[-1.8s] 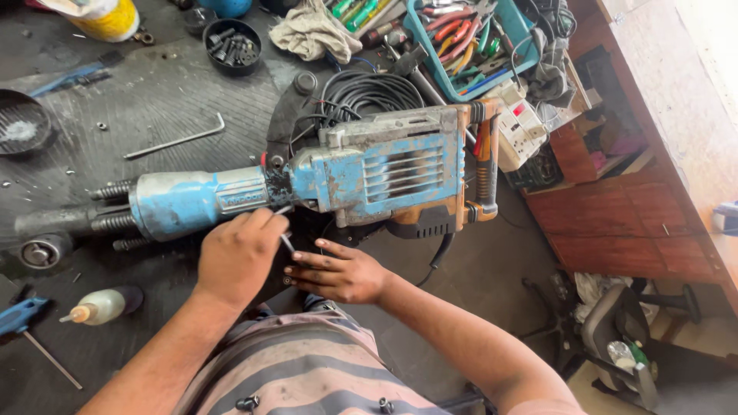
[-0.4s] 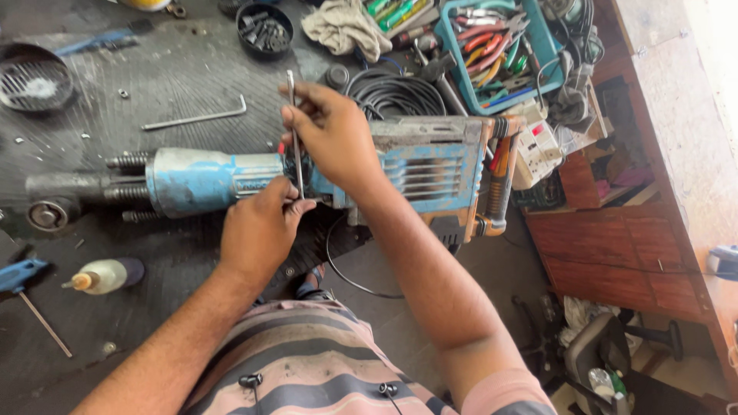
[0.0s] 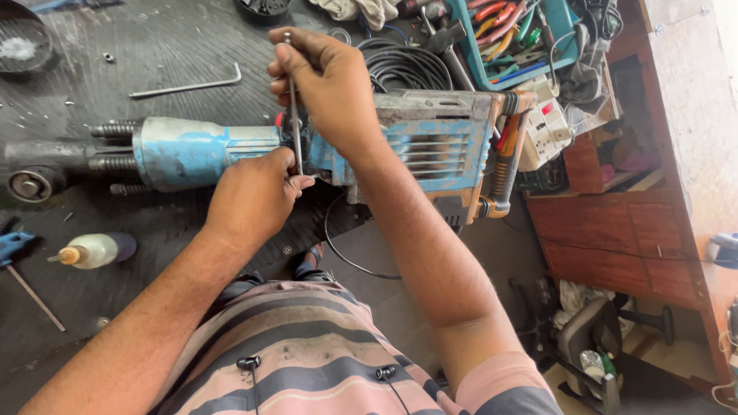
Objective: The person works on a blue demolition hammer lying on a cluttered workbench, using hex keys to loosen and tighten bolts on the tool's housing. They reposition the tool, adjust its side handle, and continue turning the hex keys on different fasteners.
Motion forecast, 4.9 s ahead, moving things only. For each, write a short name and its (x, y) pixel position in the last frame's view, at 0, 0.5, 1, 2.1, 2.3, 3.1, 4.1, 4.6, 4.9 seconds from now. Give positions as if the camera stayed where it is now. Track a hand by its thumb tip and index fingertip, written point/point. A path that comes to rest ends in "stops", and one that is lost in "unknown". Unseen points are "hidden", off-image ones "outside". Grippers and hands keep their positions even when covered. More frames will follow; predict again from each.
large silver hex key: (295, 115) (294, 112) (300, 128) (323, 187) (311, 115) (301, 114) (288, 215) (301, 122) (303, 116)
left hand: (312, 180)/(285, 177) (310, 178)/(286, 174) (308, 187)/(291, 164) (298, 209)/(310, 178) (302, 179)/(299, 167) (312, 176)/(288, 179) (276, 203)/(283, 194) (305, 179)/(299, 164) (313, 181)/(297, 172)
right hand: (283, 50)/(273, 36) (281, 45)/(275, 31) (294, 96)/(293, 90) (307, 181)/(300, 180) (305, 78)/(301, 39) (294, 50)/(282, 36) (310, 266)/(296, 262) (303, 88)/(290, 56) (301, 76)/(288, 49)

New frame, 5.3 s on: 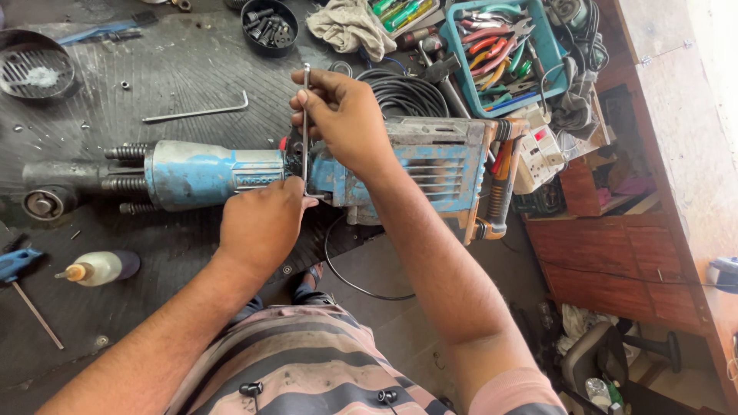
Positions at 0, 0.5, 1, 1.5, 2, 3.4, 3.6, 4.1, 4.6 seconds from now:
large silver hex key: (306, 136) (299, 220) (305, 240) (314, 197) (308, 139) (302, 135) (306, 136) (306, 136) (310, 218)
left hand: (316, 203)/(289, 203) (301, 219)/(292, 192) (291, 228)/(300, 218) (302, 227)/(305, 211) (315, 203)/(293, 202) (307, 199)/(290, 208) (305, 196)/(290, 206) (309, 197)/(294, 204) (282, 213)/(275, 191)
right hand: (303, 95)/(296, 78) (291, 235)/(308, 214) (329, 286)/(310, 284) (312, 191)/(305, 161) (304, 98)/(302, 71) (291, 90)/(291, 68) (298, 83)/(297, 68) (296, 73)/(286, 66) (306, 244)/(311, 241)

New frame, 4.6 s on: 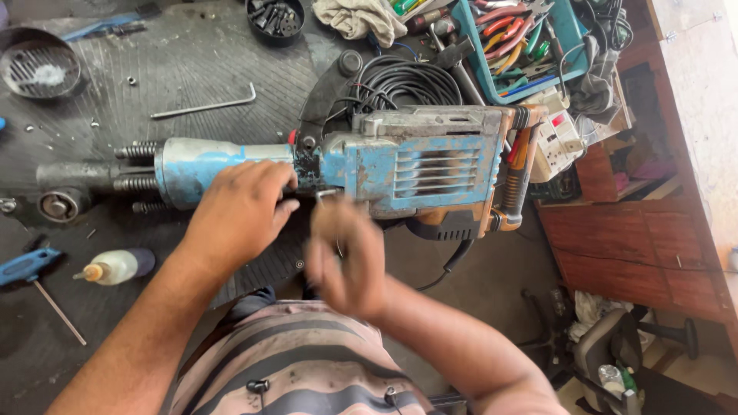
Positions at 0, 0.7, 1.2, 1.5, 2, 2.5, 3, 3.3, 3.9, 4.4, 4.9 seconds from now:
large silver hex key: (322, 213) (302, 230) (310, 153) (313, 135) (310, 130) (327, 180) (322, 229) (300, 236) (319, 135) (317, 128) (328, 232)
left hand: (294, 207)/(286, 186) (299, 232)/(304, 215) (307, 203)/(305, 188) (325, 194)/(307, 193) (316, 190)/(303, 197) (311, 209)/(307, 180) (311, 212)/(325, 201) (300, 219)/(315, 199) (327, 185)/(316, 174) (328, 180)/(309, 176) (317, 221)/(332, 197)
right hand: (318, 241)/(324, 238) (328, 277)/(309, 272) (317, 126)/(307, 100) (314, 89)/(304, 60) (306, 82)/(297, 62) (306, 183)/(322, 183) (331, 275)/(308, 271) (313, 305)/(294, 306) (316, 79)/(308, 57) (308, 59)/(299, 51) (323, 293)/(316, 283)

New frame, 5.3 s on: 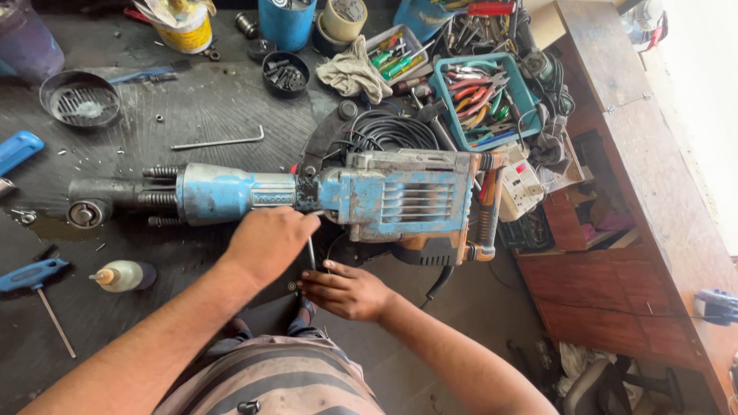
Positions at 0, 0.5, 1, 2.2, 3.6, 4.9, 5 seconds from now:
large silver hex key: (311, 251) (315, 191) (311, 168) (333, 250) (308, 263) (301, 244) (303, 239)
blue demolition hammer: (329, 194) (329, 194) (329, 194) (329, 194) (313, 201) stops
left hand: (305, 231)/(308, 227) (323, 217)/(318, 207) (327, 211)/(308, 214) (339, 267)/(341, 258) (347, 335)/(332, 338) (304, 240)/(300, 234) (305, 234)/(302, 227)
right hand: (321, 296)/(303, 288) (321, 174)/(308, 151) (304, 130)/(295, 112) (388, 169)/(399, 149) (354, 174)/(384, 148) (350, 174)/(376, 156) (350, 170)/(378, 151)

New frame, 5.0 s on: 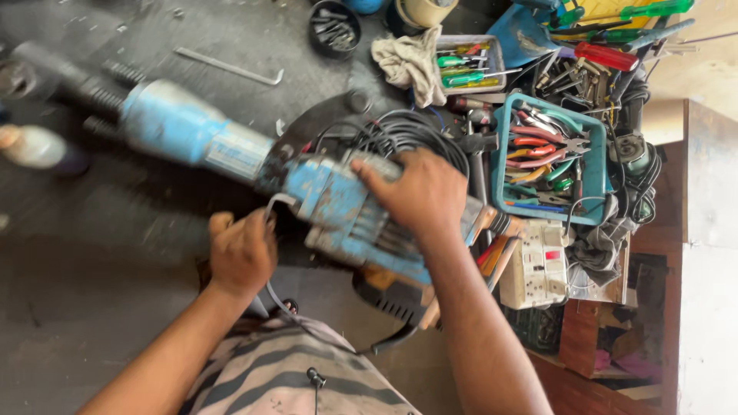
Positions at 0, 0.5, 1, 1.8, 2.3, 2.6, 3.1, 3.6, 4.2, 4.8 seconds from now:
large silver hex key: (269, 216) (264, 224) (262, 228) (269, 232) (275, 220) (247, 194) (146, 215) hidden hidden hidden
blue demolition hammer: (304, 182) (315, 165) (322, 179) (313, 188) (309, 182) stops
small plastic oil bottle with nozzle: (40, 148) (40, 148) (40, 148) (40, 148) (40, 148) (40, 148) (40, 148) (40, 148) outside outside
left hand: (274, 212)/(274, 203) (285, 214)/(283, 208) (289, 216)/(297, 228) (292, 194)/(297, 226) (284, 191)/(288, 224) (248, 173)/(257, 208) (165, 212)/(161, 222) (95, 171)/(24, 101) outside outside
right hand: (356, 167)/(401, 161) (373, 174)/(415, 146) (366, 236)/(424, 210) (343, 259)/(381, 234) (350, 125)/(380, 95) (349, 119)/(376, 92) (366, 115)/(388, 95) (386, 123)/(412, 113) (329, 203)/(393, 186) (320, 202)/(386, 186)

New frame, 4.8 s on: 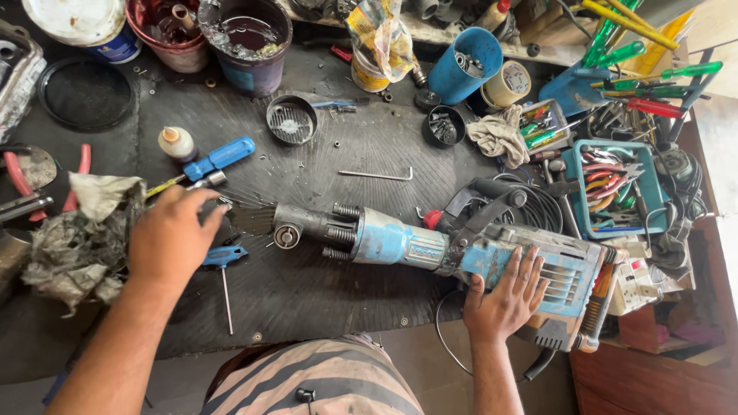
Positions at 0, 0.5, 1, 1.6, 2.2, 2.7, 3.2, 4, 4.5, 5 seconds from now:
large silver hex key: hidden (218, 208) (185, 246) (236, 166) (362, 201) (451, 224) (476, 172) (477, 337) (428, 378) (434, 368)
blue demolition hammer: (475, 257) (475, 257) (475, 257) (475, 257) (475, 257) (475, 257) (439, 253) (455, 256) (444, 254) (451, 256)
left hand: (227, 203)/(214, 189) (236, 204)/(224, 197) (227, 194)/(232, 198) (265, 177)/(260, 173) (364, 215)/(361, 176) (466, 218)/(452, 228) (493, 168)/(462, 178) (478, 289)/(479, 251) (440, 340)/(451, 314) (467, 346)/(455, 332)
right hand: (477, 273)/(519, 248) (476, 272)/(519, 249) (475, 272)/(518, 250) (475, 271)/(518, 249) (457, 289)/(507, 265) (538, 340)/(575, 326) (584, 296)/(583, 285) (565, 281)/(541, 275) (569, 280)/(544, 275) (574, 286)/(574, 280)

